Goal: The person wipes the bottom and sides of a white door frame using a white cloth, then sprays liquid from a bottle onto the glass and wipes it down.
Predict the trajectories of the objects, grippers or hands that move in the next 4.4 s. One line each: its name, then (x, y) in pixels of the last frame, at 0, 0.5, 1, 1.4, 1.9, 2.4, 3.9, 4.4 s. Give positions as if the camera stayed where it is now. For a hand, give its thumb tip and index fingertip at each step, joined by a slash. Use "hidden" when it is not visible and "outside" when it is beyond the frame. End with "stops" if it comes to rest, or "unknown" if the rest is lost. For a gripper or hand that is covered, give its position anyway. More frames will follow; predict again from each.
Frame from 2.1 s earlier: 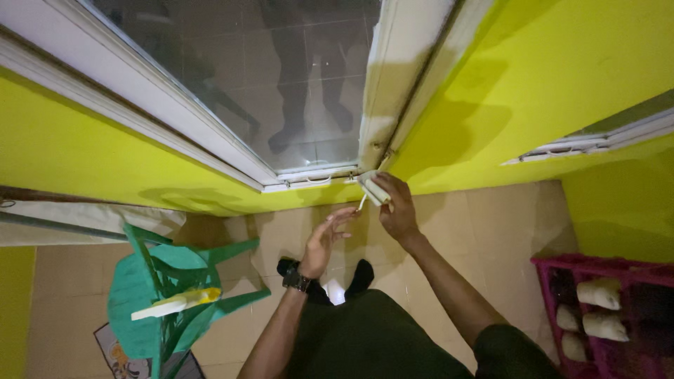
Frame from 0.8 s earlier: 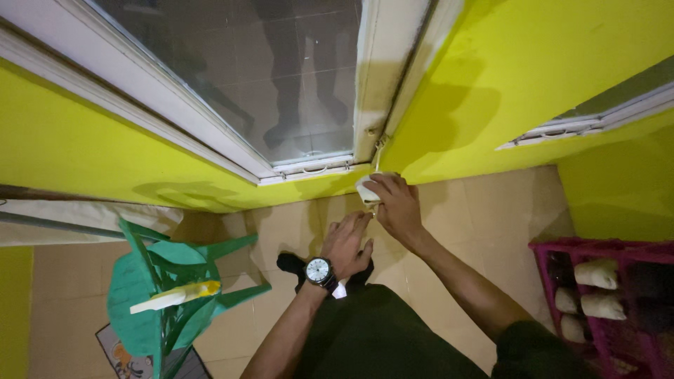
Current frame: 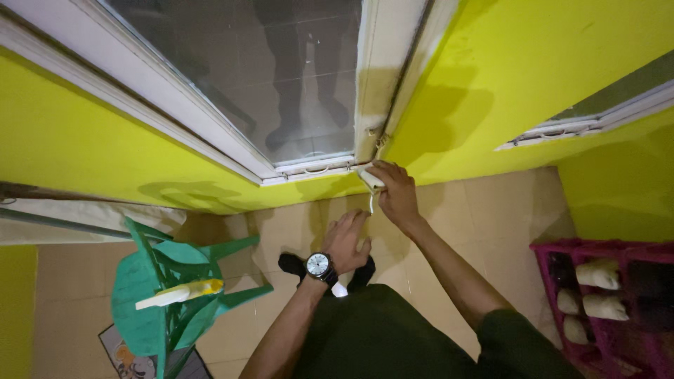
folded white cloth: (370, 177) (372, 189) (373, 199) (385, 182) (387, 190) (386, 189) (388, 182) (387, 192)
white metal stay hook: (372, 198) (376, 173) (378, 176) (378, 180) (377, 179) (378, 178) (382, 176) (383, 175)
right hand: (387, 190)/(370, 169) (389, 202)/(370, 183) (383, 207)/(371, 191) (381, 186)/(387, 167) (385, 194)/(389, 176) (385, 192)/(388, 175) (388, 186)/(390, 173) (387, 197)/(391, 179)

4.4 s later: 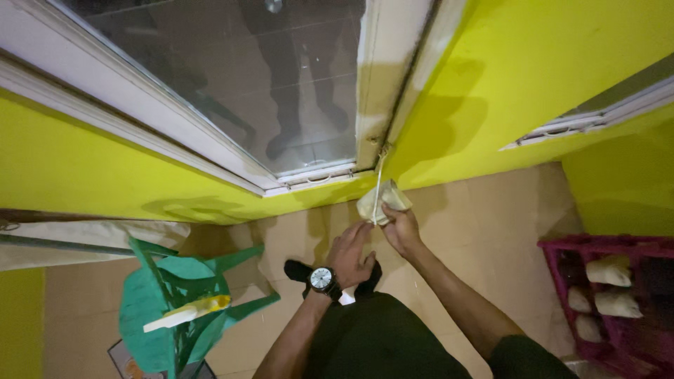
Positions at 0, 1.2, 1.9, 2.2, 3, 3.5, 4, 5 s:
folded white cloth: (384, 201) (398, 194) (371, 194) (374, 181) (371, 177) (375, 173) (373, 168) (369, 172)
white metal stay hook: (377, 189) (384, 179) (382, 162) stops
left hand: (372, 255)/(371, 223) (345, 244)/(340, 220) (325, 219)/(325, 194) (328, 204)/(334, 178) (328, 197)/(337, 173) (331, 203)/(337, 175) (334, 202)/(336, 175) (330, 206)/(331, 180)
right hand: (385, 206)/(388, 187) (400, 198)/(406, 186) (367, 202)/(375, 185) (365, 185)/(379, 173) (364, 182)/(381, 172) (368, 177)/(383, 168) (370, 180)/(380, 160) (368, 187)/(381, 166)

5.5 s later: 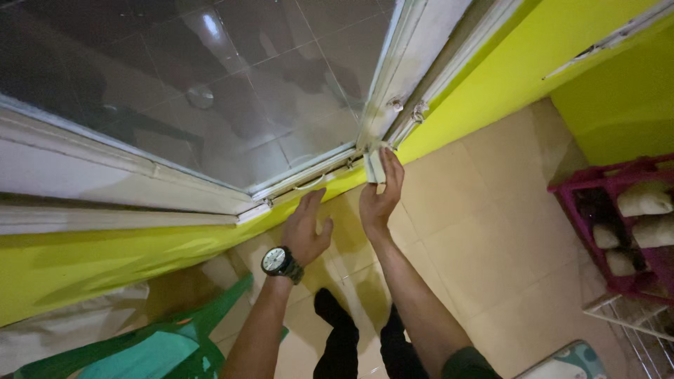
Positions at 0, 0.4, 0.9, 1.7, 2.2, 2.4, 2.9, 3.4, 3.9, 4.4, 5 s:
folded white cloth: (375, 164) (381, 156) (373, 158) (366, 166) (368, 170) (373, 162) (368, 168) (366, 176) (362, 179) (361, 184) (348, 177)
left hand: (329, 221)/(322, 189) (329, 223)/(322, 190) (328, 226)/(321, 196) (328, 228)/(320, 200) (326, 228)/(317, 201) (326, 228)/(316, 200) (318, 229)/(308, 199) (319, 227)/(306, 190) stops
right hand: (378, 175)/(382, 149) (373, 157)/(386, 140) (366, 163)/(373, 153) (362, 167)/(367, 154) (372, 185)/(374, 159) (378, 176)/(378, 148) (375, 181)/(370, 155) (375, 191)/(367, 163) (372, 196)/(358, 169) (372, 201)/(361, 174) (360, 194)/(346, 166)

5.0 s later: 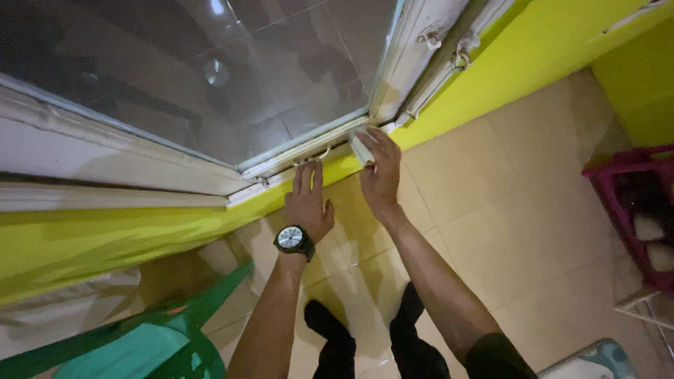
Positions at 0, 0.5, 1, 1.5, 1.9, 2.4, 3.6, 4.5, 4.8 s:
folded white cloth: (361, 145) (376, 142) (389, 141) (385, 138) (378, 137) (374, 130) (371, 138) (377, 146) (388, 143)
right hand: (374, 166)/(360, 132) (386, 162)/(383, 127) (387, 151)/(401, 127) (382, 144)/(396, 124) (373, 145)/(384, 124) (375, 153)/(374, 118) (375, 163)/(372, 126) (383, 162)/(382, 133) (395, 165)/(393, 132)

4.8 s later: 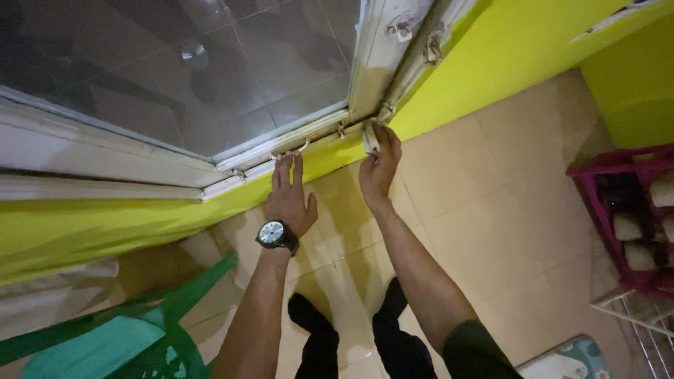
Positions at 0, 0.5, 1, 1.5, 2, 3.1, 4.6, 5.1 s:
folded white cloth: (371, 137) (369, 136) (383, 131) (367, 135) (354, 146) (355, 130) (326, 131) (312, 134)
left hand: (312, 196)/(294, 152) (312, 195)/(294, 150) (310, 197)/(293, 153) (312, 198)/(294, 151) (312, 195)/(292, 147) (309, 195)/(293, 151) (290, 185)/(276, 156) (276, 197)/(258, 171)
right hand: (377, 158)/(375, 125) (377, 156)/(373, 123) (378, 141)/(394, 117) (372, 151)/(373, 124) (364, 164)/(358, 133) (366, 147)/(357, 116) (336, 151)/(317, 119) (323, 157)/(300, 127)

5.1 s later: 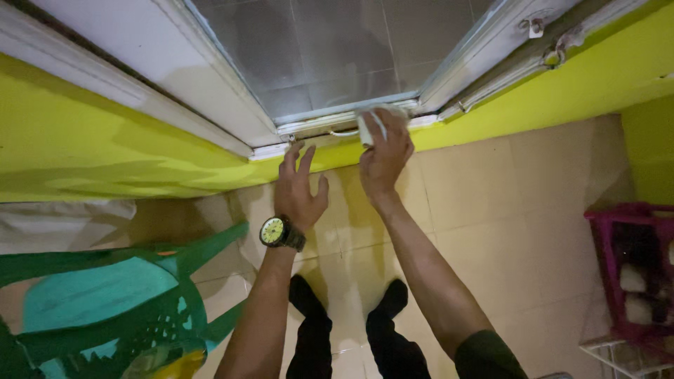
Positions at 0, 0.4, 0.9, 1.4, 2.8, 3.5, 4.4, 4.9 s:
folded white cloth: (375, 123) (386, 121) (332, 133) (330, 133) (350, 129) (374, 125) (348, 127) (374, 126)
left hand: (322, 178)/(312, 147) (313, 190)/(299, 158) (308, 195)/(292, 164) (310, 203)/(291, 169) (298, 203)/(280, 171) (294, 203)/(275, 171) (291, 203)/(271, 172) (316, 196)/(302, 160)
right hand: (377, 150)/(366, 113) (384, 147)/(373, 112) (339, 154)/(319, 127) (339, 155)/(319, 121) (354, 152)/(339, 116) (376, 149)/(364, 115) (353, 151)/(335, 118) (380, 152)/(366, 116)

